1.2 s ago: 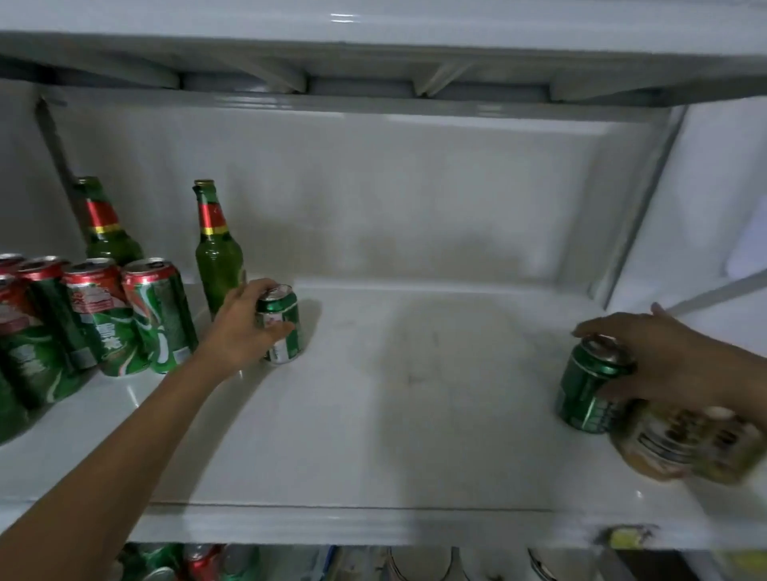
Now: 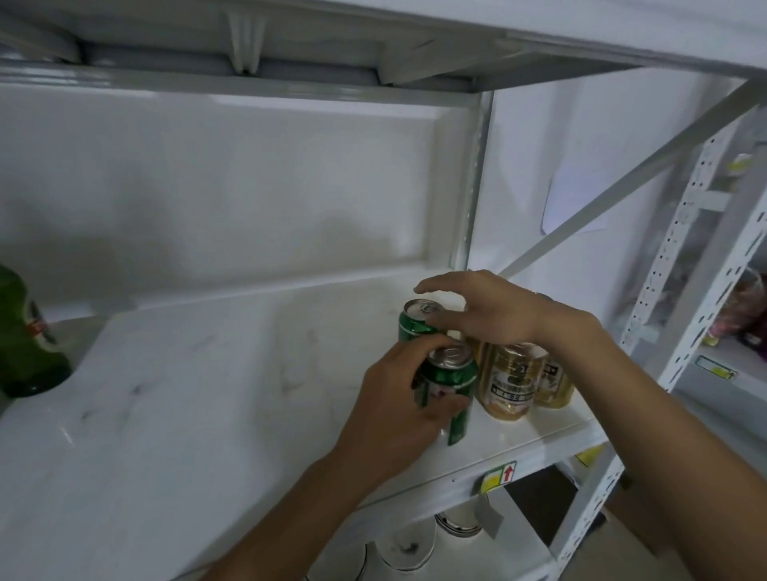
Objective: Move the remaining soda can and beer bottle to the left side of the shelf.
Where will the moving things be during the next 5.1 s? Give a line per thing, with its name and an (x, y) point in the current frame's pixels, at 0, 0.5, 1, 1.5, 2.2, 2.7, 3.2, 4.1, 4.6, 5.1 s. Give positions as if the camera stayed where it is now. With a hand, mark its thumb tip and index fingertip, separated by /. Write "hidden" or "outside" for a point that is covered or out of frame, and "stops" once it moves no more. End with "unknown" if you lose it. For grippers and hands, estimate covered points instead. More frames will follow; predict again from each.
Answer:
short green can: (447, 391) (450, 374) (445, 366) (445, 366) (445, 366) (445, 366) (445, 366) (445, 366) hidden hidden
green beer bottle with red neck label: (24, 335) (24, 335) (24, 335) (24, 335) (24, 335) outside (12, 304) (195, 317) (99, 350) (104, 339)
green beer bottle with red neck label: outside outside outside outside outside outside outside (9, 316) outside outside
left hand: (459, 399)/(456, 343) (475, 408)/(410, 297) (478, 422)/(409, 309) (249, 458)/(171, 339) outside outside outside outside outside outside
right hand: (425, 314)/(414, 284) (461, 261)/(438, 268) (403, 255)/(383, 263) (238, 325)/(214, 312) outside outside outside (142, 251)/(144, 235) (16, 283)/(23, 256) (37, 272)/(38, 245)

